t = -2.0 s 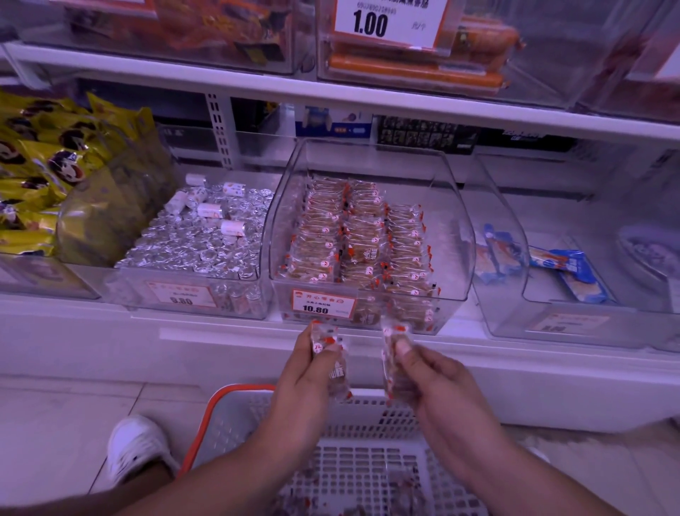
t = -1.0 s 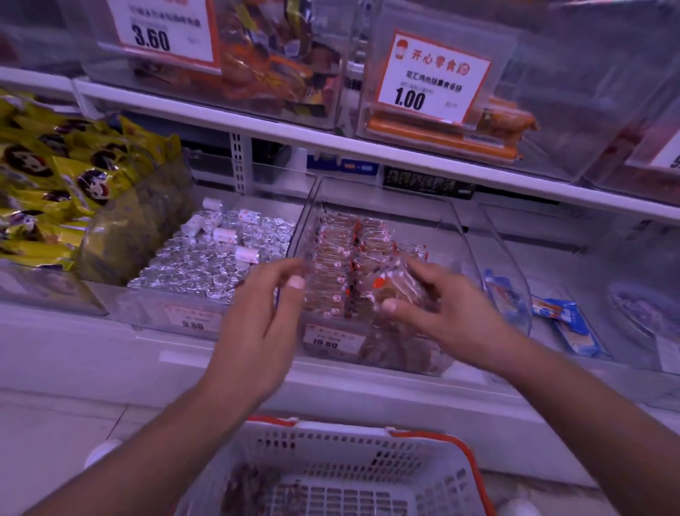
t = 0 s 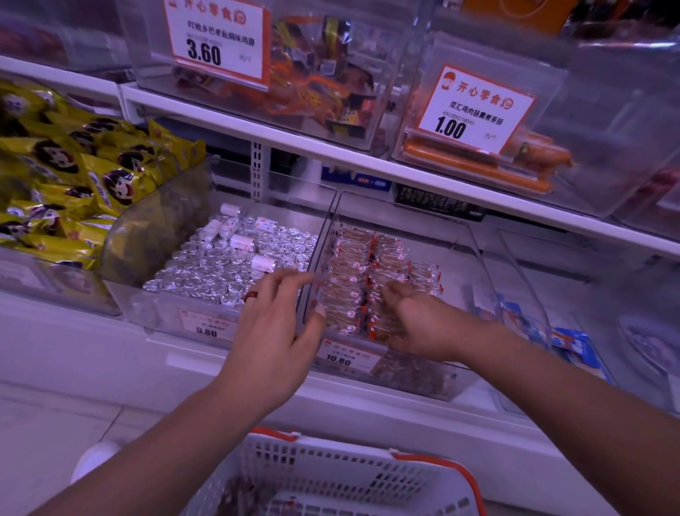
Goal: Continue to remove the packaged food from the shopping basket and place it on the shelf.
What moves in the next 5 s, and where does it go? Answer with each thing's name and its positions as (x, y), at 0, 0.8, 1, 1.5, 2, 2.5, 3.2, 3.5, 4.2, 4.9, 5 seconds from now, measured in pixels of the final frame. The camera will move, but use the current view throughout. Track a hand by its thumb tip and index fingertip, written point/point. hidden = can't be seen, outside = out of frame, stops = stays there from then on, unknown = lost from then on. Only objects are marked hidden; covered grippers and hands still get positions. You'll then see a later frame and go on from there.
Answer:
bunch of clear-wrapped brown snack packets: (388, 309) (382, 312) (390, 322) stops
left hand: (317, 305)/(314, 273) (318, 311)/(316, 275) (313, 313)/(311, 275) (301, 491)/(312, 478) outside outside outside outside outside outside outside
right hand: (388, 344)/(384, 290) (372, 336)/(384, 277) (379, 340)/(391, 267) (374, 506)/(361, 487) outside outside outside outside outside outside outside

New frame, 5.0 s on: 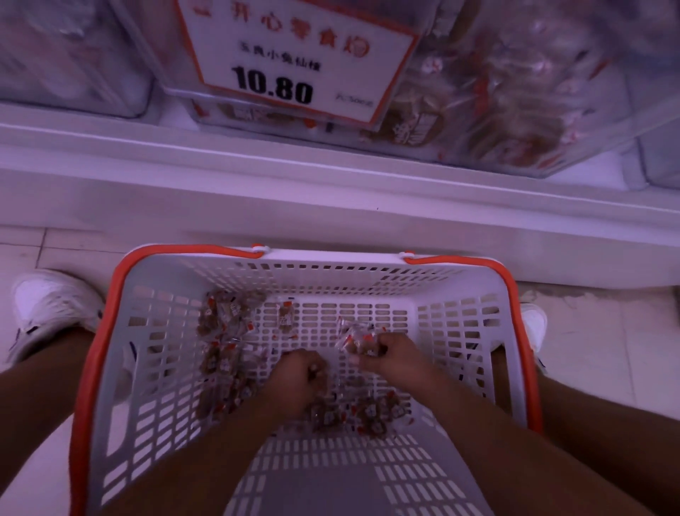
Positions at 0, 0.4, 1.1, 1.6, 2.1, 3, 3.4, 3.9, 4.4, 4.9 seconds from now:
bunch of clear-wrapped brown snack packets: (362, 342) (390, 292) (555, 209) (462, 218) (490, 229) (431, 218) hidden outside outside outside
clear-wrapped brown snack packet: (319, 378) (316, 317) (340, 258) (312, 175) (352, 215) (357, 161) outside hidden hidden hidden
left hand: (322, 376)/(326, 374) (337, 295)/(339, 312) (326, 215)/(350, 198) (389, 170)/(363, 127) (412, 155)/(396, 145) (393, 120)/(438, 131) unknown
right hand: (350, 359)/(352, 352) (373, 307)/(347, 289) (515, 194)/(495, 190) (407, 236)/(406, 210) (456, 196)/(419, 231) (463, 254)/(354, 202) unknown

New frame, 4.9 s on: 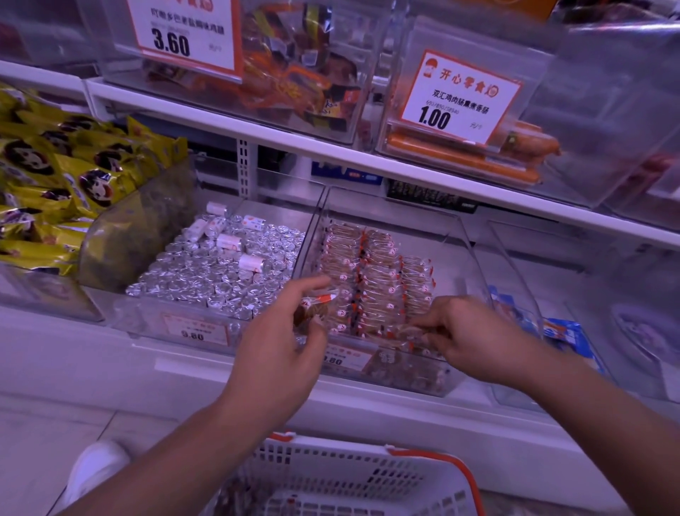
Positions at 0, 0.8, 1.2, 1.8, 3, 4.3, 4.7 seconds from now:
bunch of clear-wrapped brown snack packets: (404, 334) (415, 339) (402, 334) (407, 335) (423, 349) (423, 349) hidden
clear-wrapped brown snack packet: (314, 306) (312, 307) (311, 307) (318, 306) (428, 243) (418, 253) (418, 253)
left hand: (320, 318)/(336, 284) (316, 319)/(333, 284) (317, 316)/(334, 282) (319, 318)/(334, 283) (427, 248)/(428, 239) (399, 423)/(403, 419) outside/(238, 495)
right hand: (422, 330)/(399, 326) (422, 330)/(420, 328) (394, 328)/(392, 321) (389, 342)/(396, 329) (476, 331)/(470, 295) (442, 439)/(425, 428) outside

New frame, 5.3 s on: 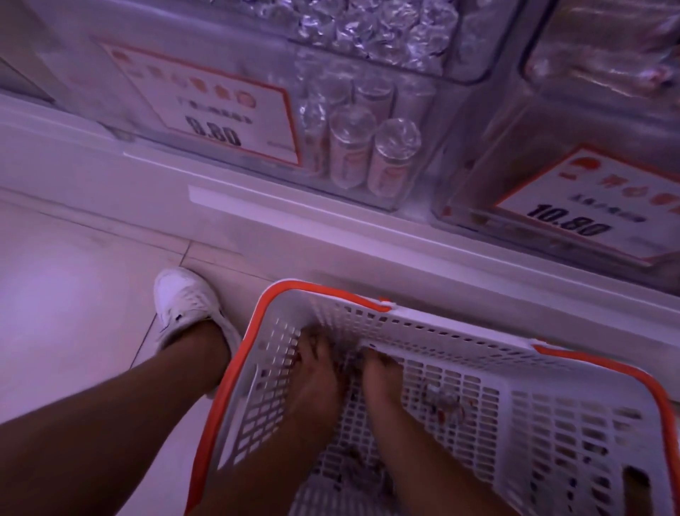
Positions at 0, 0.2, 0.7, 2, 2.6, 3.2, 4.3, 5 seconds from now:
bunch of clear-wrapped brown snack packets: (333, 361) (335, 361) (364, 378) hidden outside outside outside outside
left hand: (342, 362)/(326, 334) (334, 362)/(333, 339) (364, 390)/(354, 357) unknown
right hand: (364, 348)/(364, 357) (342, 334)/(352, 352) (361, 383)/(362, 373) unknown

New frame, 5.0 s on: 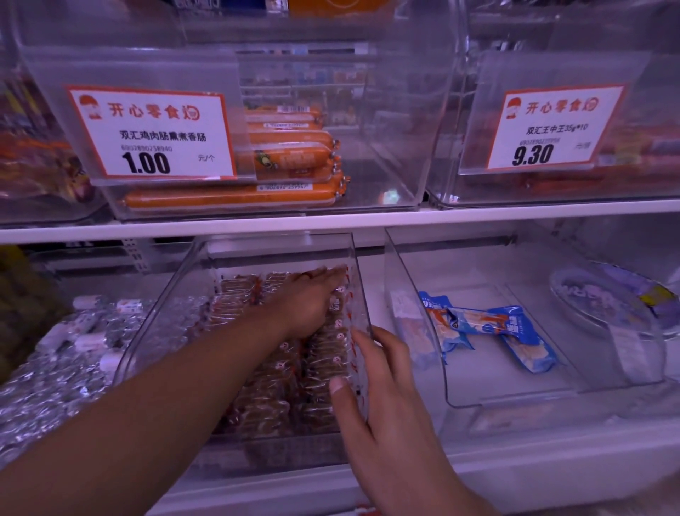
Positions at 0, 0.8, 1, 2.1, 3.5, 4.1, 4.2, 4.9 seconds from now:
left hand: (327, 297)/(345, 263) (275, 411)/(301, 395) outside outside outside outside outside outside
right hand: (331, 383)/(341, 322) (399, 430)/(381, 420) outside outside outside outside outside outside

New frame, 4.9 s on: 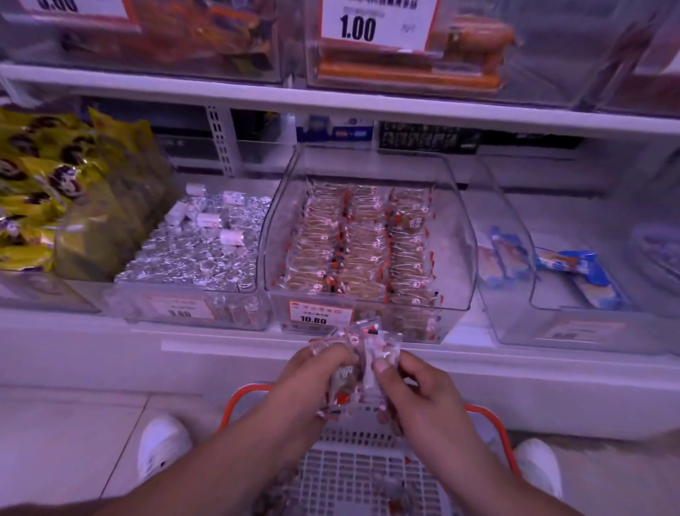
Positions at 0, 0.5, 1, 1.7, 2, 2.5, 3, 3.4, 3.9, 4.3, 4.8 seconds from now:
large bunch of clear-wrapped brown snack packets: (357, 367) (344, 365) (332, 377) (357, 386) (355, 389) (349, 383) (353, 374) (367, 363) (335, 336) (400, 296) (447, 218)
left hand: (355, 361)/(371, 358) (351, 354)/(351, 353) (358, 351)/(354, 359) (355, 349)/(373, 359) (347, 338)/(349, 368) (329, 318)/(361, 350) (336, 320)/(353, 340) (347, 314)/(361, 315) (376, 336)/(369, 314) (402, 340)/(345, 199) (435, 267)/(445, 193)
right hand: (374, 357)/(373, 385) (378, 350)/(380, 363) (338, 407)/(340, 361) (361, 372)/(350, 369) (373, 371)/(365, 373) (349, 376)/(321, 363) (355, 363)/(318, 365) (355, 350)/(341, 332) (327, 382)/(367, 296) (368, 340)/(407, 226) (416, 265)/(474, 148)

